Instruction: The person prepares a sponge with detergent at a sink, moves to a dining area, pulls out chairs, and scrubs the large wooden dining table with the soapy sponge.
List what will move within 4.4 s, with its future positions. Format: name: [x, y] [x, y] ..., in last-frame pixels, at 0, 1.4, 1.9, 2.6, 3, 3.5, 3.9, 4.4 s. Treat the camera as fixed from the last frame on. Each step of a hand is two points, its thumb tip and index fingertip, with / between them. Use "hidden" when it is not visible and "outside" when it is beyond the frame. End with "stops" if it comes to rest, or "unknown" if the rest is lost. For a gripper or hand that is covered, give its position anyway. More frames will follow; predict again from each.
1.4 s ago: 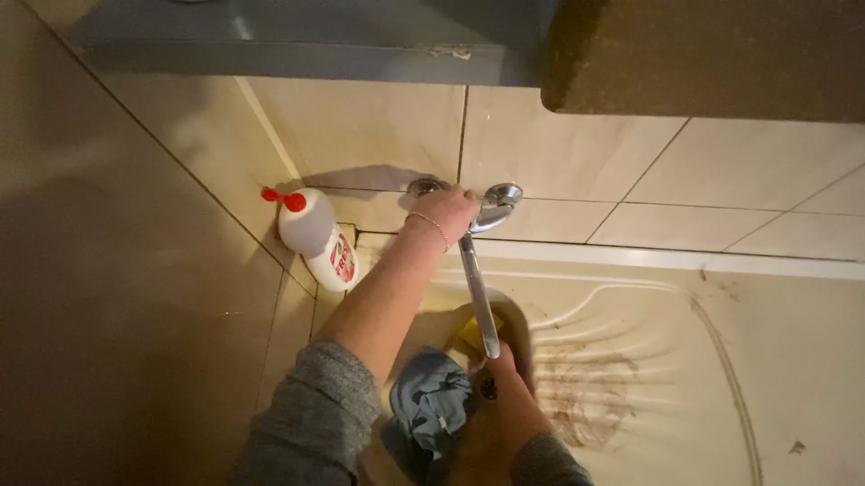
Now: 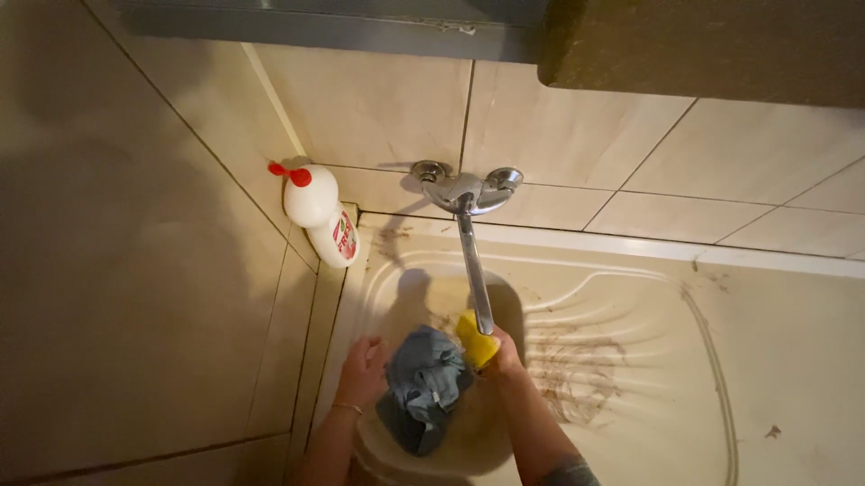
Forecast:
yellow and green sponge: [476, 342] [482, 334] [472, 344] [477, 332] [478, 347] [487, 354] [492, 394] [493, 427]
white detergent bottle with red cap: [322, 215] [322, 215] [322, 215] [323, 206] [333, 255] [415, 455] outside outside
blue cloth: [424, 386] [416, 374] [400, 376] stops
left hand: [384, 346]/[383, 342] [396, 409]/[387, 413] [382, 355]/[369, 333] [342, 205]/[305, 207] [342, 258]/[310, 245] [400, 426]/[406, 425] [456, 467]/outside outside
right hand: [483, 321]/[470, 326] [508, 312]/[469, 308] [491, 355]/[464, 338] [468, 321]/[476, 315] [481, 320]/[467, 323] [507, 327]/[483, 333] [502, 370]/[470, 379] [505, 398]/[478, 414]

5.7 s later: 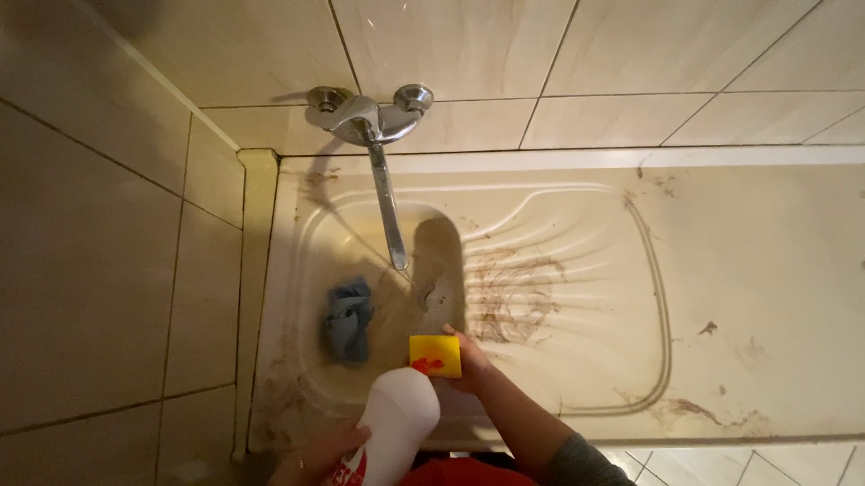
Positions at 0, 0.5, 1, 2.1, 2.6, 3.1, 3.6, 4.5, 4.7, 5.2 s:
yellow and green sponge: [435, 355] [451, 350] [489, 348] [511, 377] [655, 455] outside outside outside outside outside
white detergent bottle with red cap: [392, 429] [323, 395] [234, 228] [223, 177] [223, 177] hidden hidden hidden hidden hidden
left hand: [377, 425]/[384, 427] [303, 405]/[315, 360] [248, 239]/[165, 207] [356, 149]/[339, 112] [391, 193]/[356, 159] outside outside outside outside outside
right hand: [441, 327]/[415, 345] [464, 326]/[435, 331] [514, 321]/[479, 320] [543, 351]/[499, 344] [679, 431]/[632, 399] outside outside outside outside outside

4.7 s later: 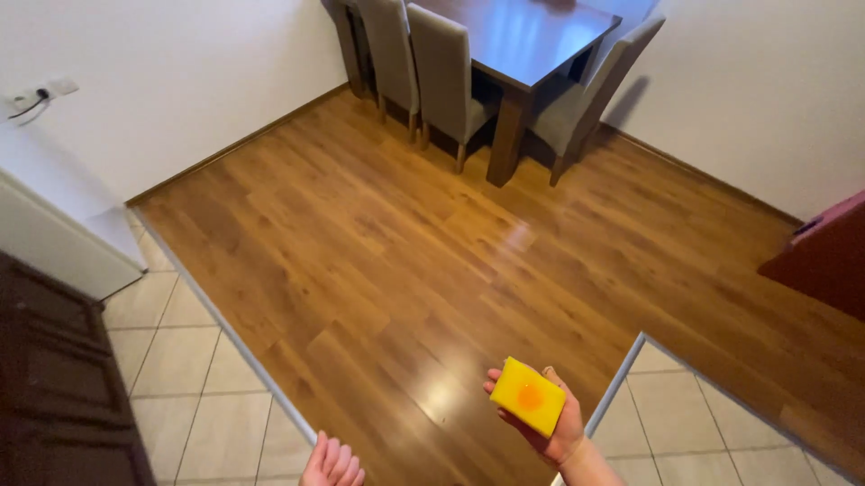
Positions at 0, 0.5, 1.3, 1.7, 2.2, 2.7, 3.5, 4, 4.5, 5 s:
yellow and green sponge: [528, 396] [506, 238] [514, 107] [509, 55] [505, 53] [504, 52] [505, 39] stops
grey upholstered dining chair: [391, 61] [391, 61] [391, 61] [391, 61] [391, 61] [391, 61] [391, 61] [375, 59] [373, 60] [355, 74]
left hand: [322, 432]/[328, 470] [326, 209]/[358, 206] [389, 67]/[414, 75] [395, 46]/[415, 56] outside/[407, 5] outside/[402, 8] outside [386, 6]/[397, 4] [379, 8]/[385, 10] [332, 24]/[339, 24]
right hand: [548, 368]/[507, 365] [519, 210]/[492, 208] [524, 79]/[507, 86] [521, 25]/[505, 36] [515, 32]/[509, 37] [513, 34]/[511, 41] [494, 33]/[503, 28] [439, 31]/[446, 34] [424, 34]/[434, 24] [420, 29]/[420, 30]

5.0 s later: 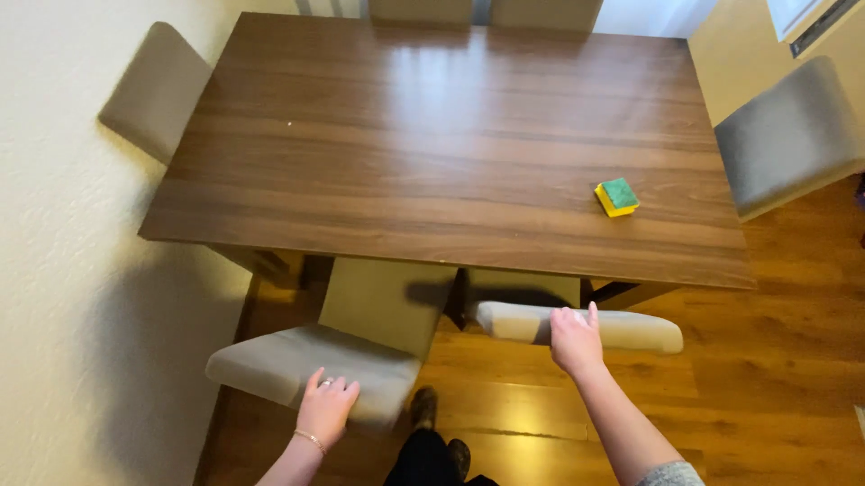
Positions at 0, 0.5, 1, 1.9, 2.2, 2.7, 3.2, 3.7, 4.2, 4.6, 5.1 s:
grey upholstered dining chair: [345, 354] [292, 382] [219, 353] [210, 319] [207, 310] stops
grey upholstered dining chair: [568, 321] [532, 364] [466, 446] outside outside outside outside outside outside [186, 471] [205, 422]
left hand: [330, 410]/[347, 401] [204, 475]/[225, 465] [71, 385]/[97, 379] [61, 370]/[8, 349] [62, 355]/[11, 334] outside outside outside outside outside [30, 485]/[31, 471]
right hand: [566, 336]/[558, 329] [540, 427]/[532, 413] outside outside outside outside outside outside outside outside outside

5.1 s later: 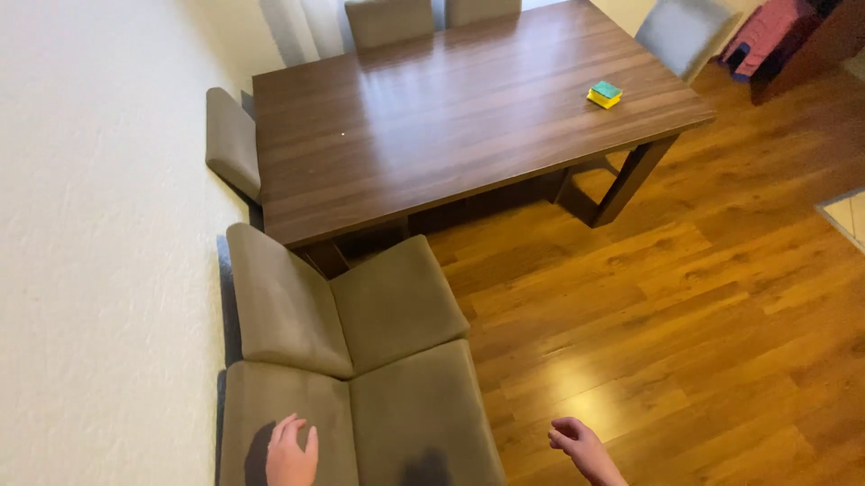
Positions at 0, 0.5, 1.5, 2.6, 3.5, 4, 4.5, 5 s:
yellow and green sponge: [604, 94] [604, 94] [604, 94] [599, 99] [425, 112] [353, 91] [347, 104] [315, 112]
left hand: [312, 430]/[304, 422] [361, 397]/[356, 391] [451, 297]/[440, 296] [426, 194]/[418, 200] [344, 176]/[334, 185] [311, 173]/[291, 171] stops
right hand: [552, 432]/[551, 427] [591, 401]/[589, 396] [631, 216]/[629, 213] [599, 110]/[609, 96] [430, 124]/[425, 113] [359, 98]/[353, 88] [358, 105]/[351, 100] [324, 115]/[315, 111]

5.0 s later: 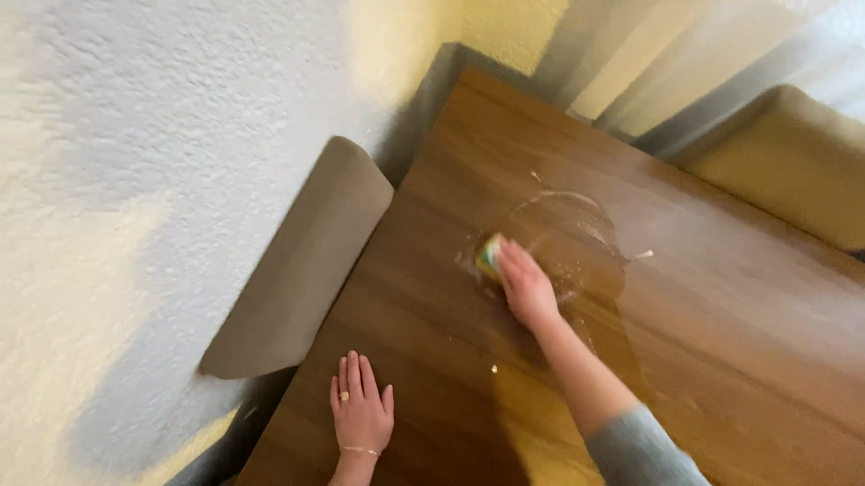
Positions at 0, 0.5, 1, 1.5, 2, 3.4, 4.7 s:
yellow and green sponge: [492, 257] [485, 177] [509, 125] [459, 102] [414, 175] [560, 177] [441, 191]
right hand: [499, 272]/[493, 251] [504, 197]/[498, 171] [520, 141]/[520, 117] [474, 118]/[473, 89] [445, 192]/[422, 168] [570, 197]/[577, 174] [461, 203]/[449, 182]

